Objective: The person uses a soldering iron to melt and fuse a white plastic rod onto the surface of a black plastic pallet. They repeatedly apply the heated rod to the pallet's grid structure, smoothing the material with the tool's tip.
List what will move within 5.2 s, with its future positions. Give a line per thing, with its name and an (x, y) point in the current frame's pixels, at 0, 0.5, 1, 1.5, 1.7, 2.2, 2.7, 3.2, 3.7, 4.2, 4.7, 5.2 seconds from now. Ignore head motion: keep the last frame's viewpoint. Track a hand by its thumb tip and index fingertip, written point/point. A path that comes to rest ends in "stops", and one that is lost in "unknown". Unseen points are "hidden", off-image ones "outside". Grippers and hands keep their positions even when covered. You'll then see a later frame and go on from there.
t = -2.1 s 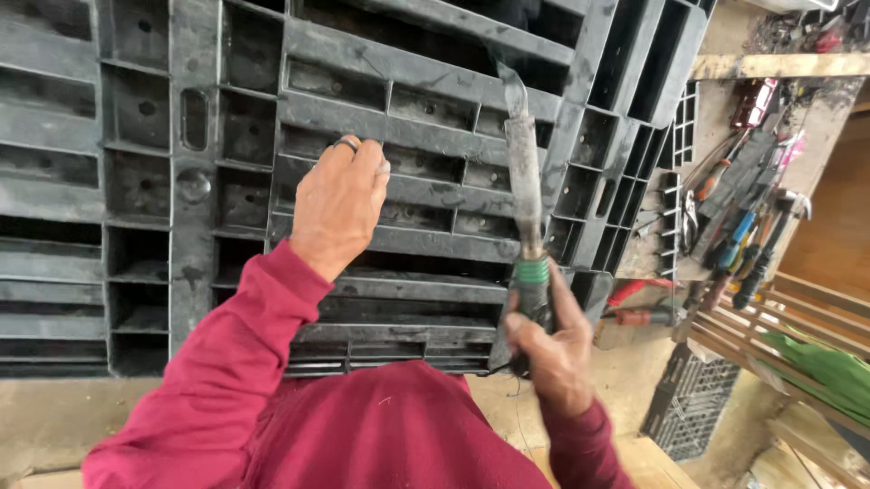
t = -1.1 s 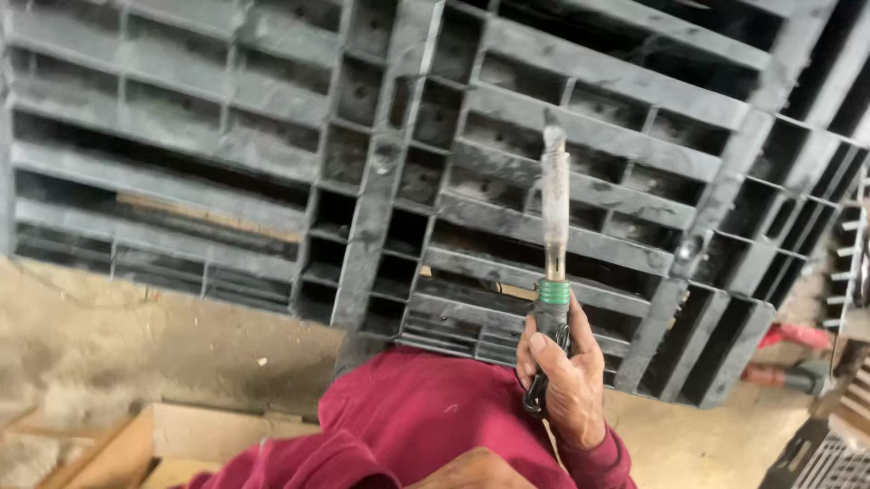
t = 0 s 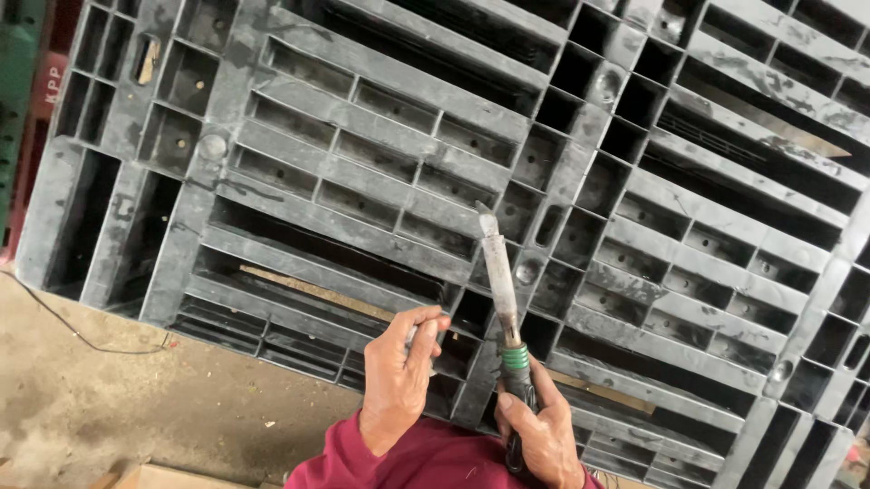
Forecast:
soldering iron with green and black handle: (508, 323) (493, 312) (537, 311) (630, 342) (674, 357) (672, 364) (722, 384) (739, 371) (746, 357) (758, 369) (741, 357) (603, 332)
crumpled white rag: hidden (404, 300) (489, 311) hidden hidden hidden hidden hidden hidden hidden (709, 334) (533, 309)
left hand: (431, 326)/(440, 313) (427, 288)/(428, 278) (512, 309)/(518, 297) (611, 318)/(641, 286) (615, 317)/(651, 281) (655, 324)/(683, 285) (719, 323)/(751, 284) (738, 311)/(766, 273) (738, 319)/(759, 279) (751, 360)/(775, 332) (705, 343)/(723, 316) (546, 309)/(539, 290)
right hand: (503, 397)/(515, 351) (483, 383)/(498, 341) (519, 379)/(533, 335) (608, 398)/(618, 361) (646, 409)/(649, 378) (649, 411)/(651, 381) (697, 427)/(696, 401) (722, 419)/(714, 390) (736, 405)/(726, 373) (748, 413)/(739, 384) (729, 411)/(718, 378) (582, 396)/(590, 356)

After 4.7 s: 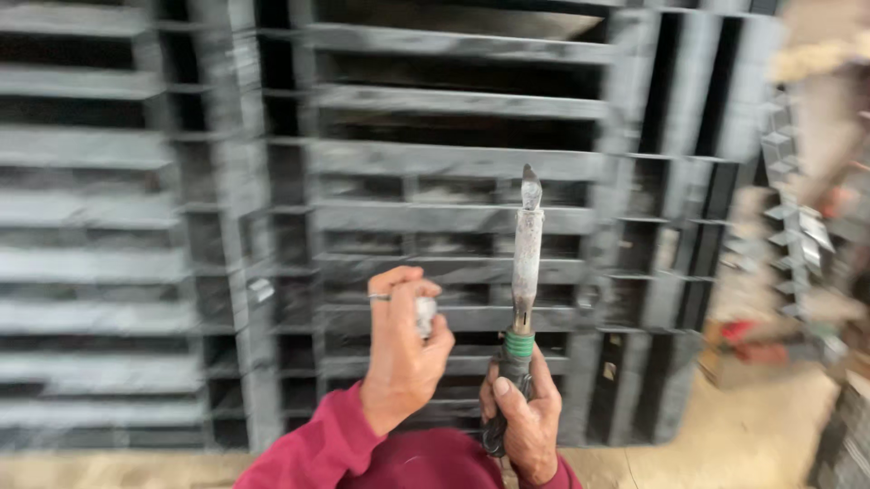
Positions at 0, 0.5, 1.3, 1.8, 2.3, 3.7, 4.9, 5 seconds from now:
soldering iron with green and black handle: (522, 307) (352, 333) (178, 330) (217, 336) (299, 410) (170, 381) (93, 451) (93, 462)
crumpled white rag: (426, 315) (216, 354) hidden hidden hidden hidden hidden hidden
left hand: (432, 323)/(432, 291) (220, 353)/(228, 327) outside (33, 228)/(8, 190) (50, 236)/(25, 200) outside outside outside
right hand: (497, 380)/(511, 335) (324, 417)/(356, 359) (125, 408)/(186, 358) (171, 414)/(234, 358) (292, 459)/(307, 405) (140, 435)/(157, 420) outside/(76, 470) outside/(70, 483)

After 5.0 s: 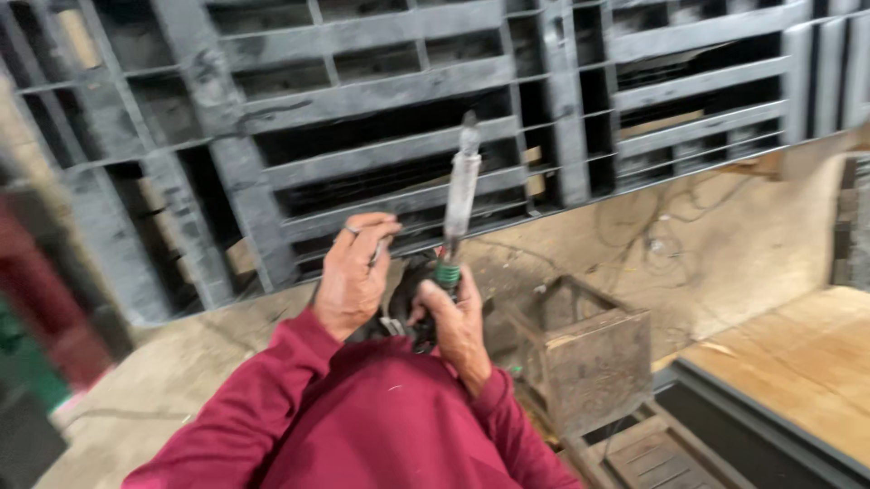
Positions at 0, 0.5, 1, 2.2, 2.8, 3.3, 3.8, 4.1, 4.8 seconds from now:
soldering iron with green and black handle: (453, 240) (366, 239) (205, 208) (192, 112) (101, 53) (95, 52) outside outside outside
crumpled white rag: hidden (290, 283) (107, 245) outside outside outside outside outside outside
left hand: (384, 243)/(393, 225) (310, 299)/(291, 269) (82, 265)/(81, 219) outside outside outside outside outside outside
right hand: (424, 283)/(431, 274) (358, 297)/(359, 280) (166, 272)/(186, 245) (101, 143)/(175, 141) outside/(78, 79) outside/(70, 78) outside outside outside

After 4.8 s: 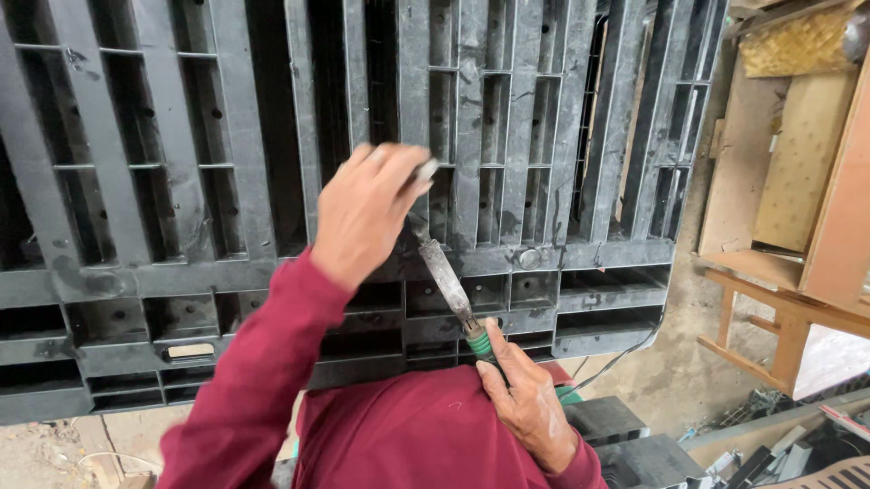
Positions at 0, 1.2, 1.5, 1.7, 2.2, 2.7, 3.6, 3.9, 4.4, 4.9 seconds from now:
soldering iron with green and black handle: (466, 315) (467, 319) (466, 318) (465, 316) (460, 319) (462, 325) (416, 310) (464, 323) stops
crumpled white rag: (426, 170) (427, 144) stops
left hand: (425, 183)/(420, 158) (378, 261)/(367, 235) (381, 258)/(369, 232) (385, 262)/(373, 233) (407, 288)/(384, 246) stops
right hand: (481, 366)/(492, 317) (483, 370)/(490, 326) (484, 368)/(489, 322) (483, 369)/(488, 320) (473, 370)/(481, 321) (477, 376)/(485, 335) stops

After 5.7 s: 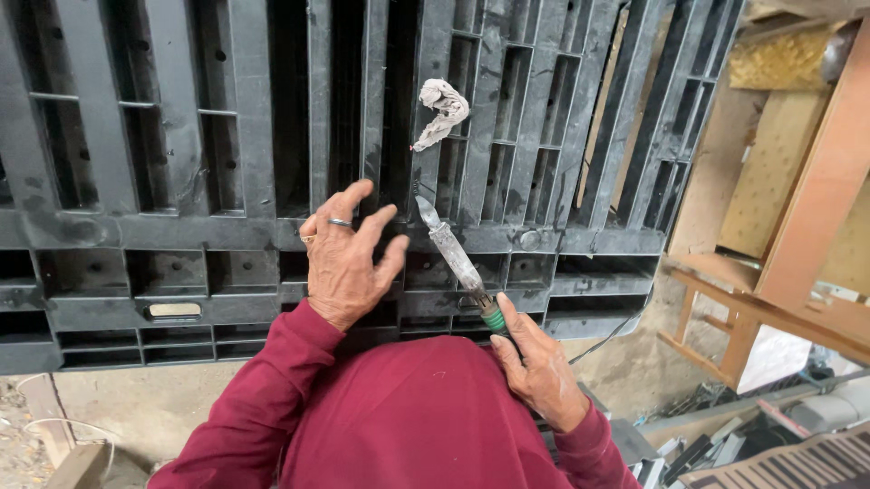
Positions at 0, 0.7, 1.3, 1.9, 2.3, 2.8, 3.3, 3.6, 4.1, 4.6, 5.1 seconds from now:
soldering iron with green and black handle: (477, 291) (488, 295) (482, 295) (475, 298) (465, 302) (468, 310) (468, 307) (472, 302) (488, 292) (495, 299) (495, 293)
left hand: (402, 245)/(388, 210) (428, 257)/(392, 198) (426, 256)/(397, 200) (426, 259)/(397, 203) stops
right hand: (495, 340)/(502, 292) (504, 340)/(509, 297) (500, 341)/(504, 298) (488, 345)/(498, 298) (474, 347)/(488, 303) (480, 358)/(491, 318) (480, 352)/(491, 308) (487, 346)/(497, 303) (511, 335)/(514, 293) (517, 343)/(519, 303) (519, 337)/(519, 291)

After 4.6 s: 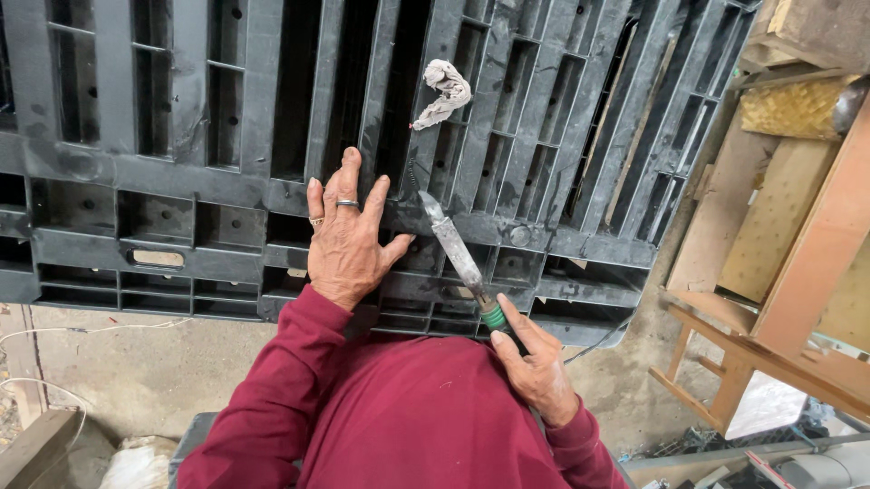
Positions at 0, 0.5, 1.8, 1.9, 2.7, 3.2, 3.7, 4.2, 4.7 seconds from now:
soldering iron with green and black handle: (478, 289) (479, 282) (491, 280) (491, 281) (496, 270) (500, 267) (511, 267) (507, 267) (500, 273)
left hand: (408, 240)/(382, 178) (408, 240)/(382, 178) (426, 239)/(379, 189) stops
right hand: (496, 336)/(502, 296) (499, 329)/(503, 283) (515, 325)/(513, 283) (513, 325)/(513, 283) (522, 310)/(519, 267) (526, 305)/(520, 262) (538, 303)/(533, 268) (534, 303)/(527, 265) (525, 311)/(522, 270)

